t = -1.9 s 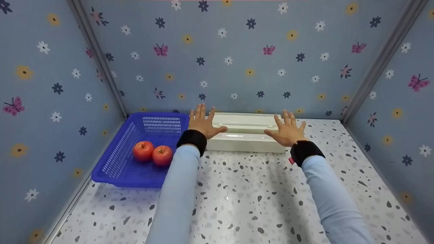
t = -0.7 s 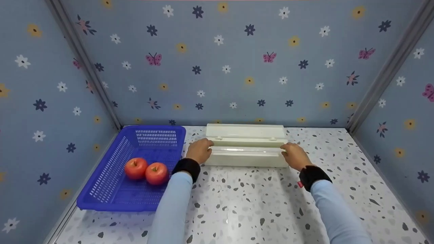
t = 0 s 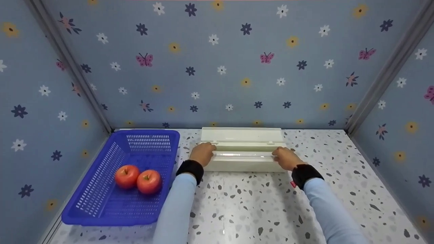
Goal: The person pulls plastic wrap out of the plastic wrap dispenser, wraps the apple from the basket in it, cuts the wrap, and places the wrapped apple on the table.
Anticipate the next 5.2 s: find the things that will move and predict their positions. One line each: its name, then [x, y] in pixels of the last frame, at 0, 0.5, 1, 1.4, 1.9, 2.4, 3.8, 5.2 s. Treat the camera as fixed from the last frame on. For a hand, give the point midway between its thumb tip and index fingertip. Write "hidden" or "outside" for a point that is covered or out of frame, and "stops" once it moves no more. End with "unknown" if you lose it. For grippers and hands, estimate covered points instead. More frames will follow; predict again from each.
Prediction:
clear plastic wrap sheet: [243, 155] [244, 155] [243, 153] [243, 152] [242, 151] [242, 148] [243, 141] [245, 132]
left hand: [210, 149] [210, 149] [208, 145] [209, 144] [208, 141] [206, 137] [204, 126] [204, 110]
right hand: [269, 154] [272, 157] [270, 154] [271, 151] [270, 146] [271, 141] [274, 129] [280, 113]

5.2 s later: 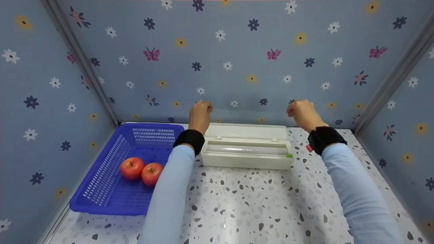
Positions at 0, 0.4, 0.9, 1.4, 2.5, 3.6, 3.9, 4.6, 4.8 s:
clear plastic wrap sheet: [249, 129] [249, 126] [250, 124] [250, 121] [251, 110] [251, 111] [252, 118] [249, 169] [248, 185]
left hand: [208, 106] [208, 100] [207, 94] [207, 87] [206, 70] [200, 73] [197, 89] [190, 178] [190, 204]
right hand: [284, 110] [286, 104] [287, 98] [289, 90] [295, 72] [302, 75] [306, 95] [307, 180] [305, 205]

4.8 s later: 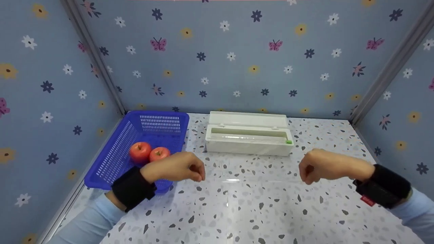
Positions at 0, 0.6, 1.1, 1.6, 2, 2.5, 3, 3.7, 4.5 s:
clear plastic wrap sheet: [250, 163] [249, 181] stops
left hand: [197, 177] [199, 211] [201, 217] [201, 219] [201, 218] [199, 221] [199, 221] [204, 198] [163, 138]
right hand: [301, 179] [292, 217] [287, 221] [283, 224] [283, 223] [283, 225] [283, 225] [266, 202] [263, 184]

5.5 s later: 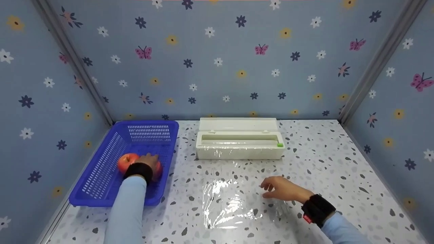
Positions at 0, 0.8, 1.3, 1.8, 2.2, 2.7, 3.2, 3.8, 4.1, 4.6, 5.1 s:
red apple: [153, 168] [152, 154] [205, 163] [242, 194] [248, 202] [248, 203] [248, 202] stops
left hand: [152, 164] [151, 149] [201, 164] [238, 193] [245, 200] [246, 202] [244, 198] [224, 229] [225, 227] [225, 221] [226, 214]
right hand: [257, 189] [258, 190] [260, 192] [260, 195] [260, 197] [259, 199] [259, 202] [260, 217] [260, 217] [261, 215] [260, 212]

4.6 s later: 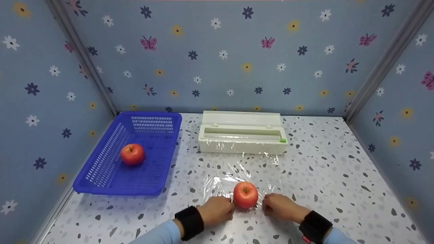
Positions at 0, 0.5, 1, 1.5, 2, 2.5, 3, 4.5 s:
red apple: [245, 195] [245, 195] [245, 195] [247, 196] [247, 195] [246, 194] [245, 188] [242, 175]
clear plastic wrap sheet: [243, 181] [243, 180] [242, 179] [242, 178] [242, 177] [243, 174] [242, 171] [241, 165]
left hand: [225, 213] [226, 207] [225, 202] [248, 200] [248, 194] [246, 193] [242, 184] [222, 178]
right hand: [261, 209] [260, 206] [259, 204] [260, 203] [259, 203] [256, 193] [251, 190] [241, 174]

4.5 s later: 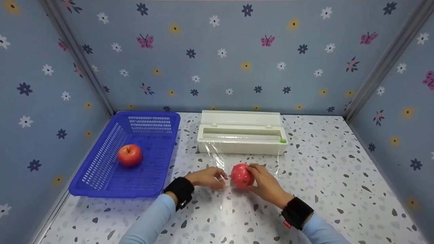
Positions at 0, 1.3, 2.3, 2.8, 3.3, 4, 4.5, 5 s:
red apple: [242, 176] [243, 170] [244, 163] [245, 163] [243, 160] [242, 157] stops
clear plastic wrap sheet: [241, 167] [242, 162] [243, 158] [243, 157] [243, 156] [242, 153] stops
left hand: [221, 179] [236, 165] [239, 161] [237, 159] [239, 156] [237, 154] stops
right hand: [241, 175] [237, 168] [240, 159] [240, 157] [239, 157] [240, 154] stops

